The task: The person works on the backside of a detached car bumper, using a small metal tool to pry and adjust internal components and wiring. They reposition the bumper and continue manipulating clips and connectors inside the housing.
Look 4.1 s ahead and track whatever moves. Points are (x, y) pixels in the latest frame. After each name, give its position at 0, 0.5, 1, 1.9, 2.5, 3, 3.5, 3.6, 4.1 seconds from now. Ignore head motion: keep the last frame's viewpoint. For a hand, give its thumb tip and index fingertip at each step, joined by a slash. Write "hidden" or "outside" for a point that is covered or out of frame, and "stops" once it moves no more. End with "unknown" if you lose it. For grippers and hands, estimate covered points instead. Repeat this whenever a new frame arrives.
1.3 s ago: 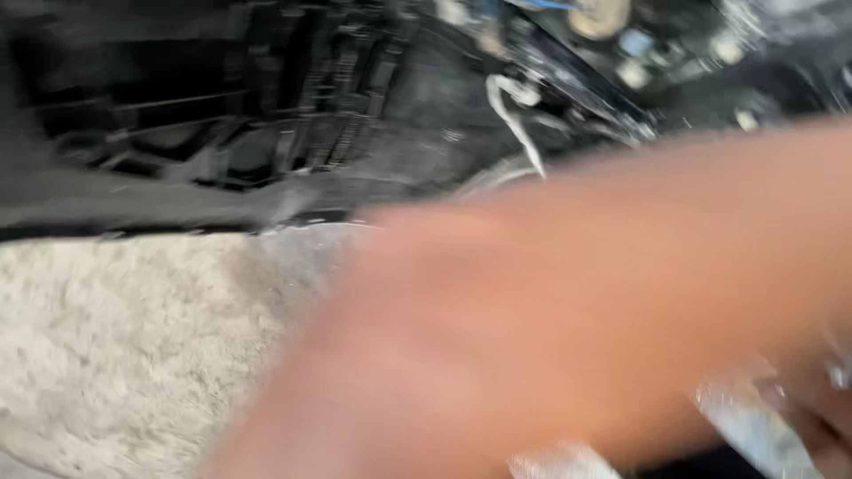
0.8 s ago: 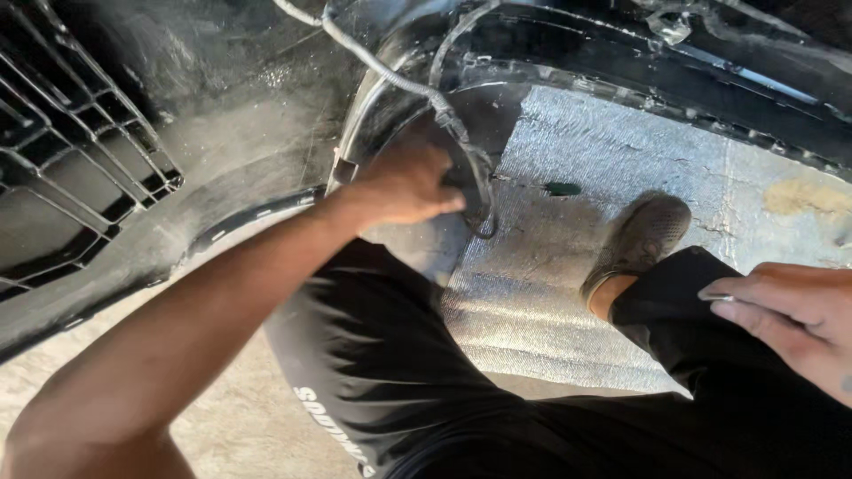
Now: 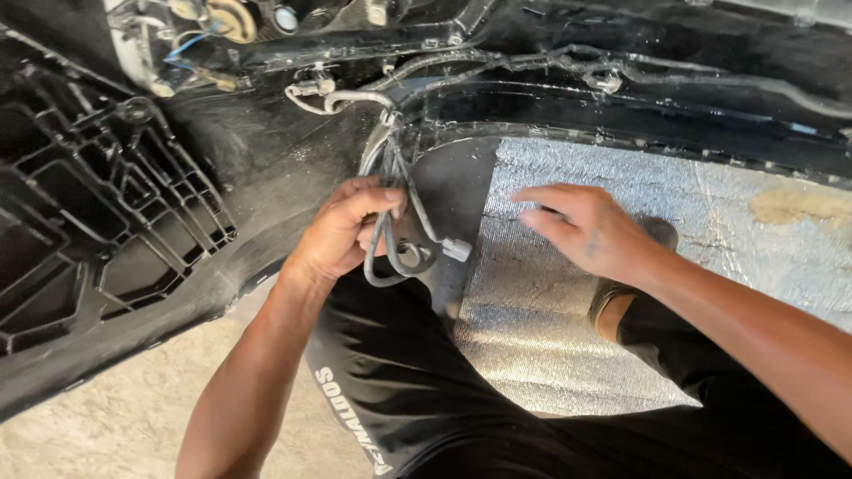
grey wiring harness with plug: (403, 193) (408, 187) (386, 187) (369, 112) (351, 107) stops
beige connector with blue wire: (226, 81) (226, 81) (226, 81) (213, 53) (266, 106) (277, 112) (273, 113) (276, 113) (285, 114)
small metal tool: (539, 265) (431, 241) hidden hidden hidden hidden hidden hidden hidden
left hand: (395, 194)/(396, 212) (386, 195)/(384, 201) (360, 218)/(356, 184) (230, 45)/(249, 73) (251, 75)/(284, 101) (278, 81)/(296, 103) (276, 79)/(285, 106) (278, 78)/(284, 104) (289, 77)/(293, 93)
right hand: (528, 225)/(516, 210) (428, 205)/(427, 235) (369, 176)/(375, 210) (357, 145)/(348, 129) (342, 132)/(329, 111) (341, 125)/(326, 102) (340, 127)/(329, 112) (339, 126)/(330, 112) (340, 126)/(323, 106)

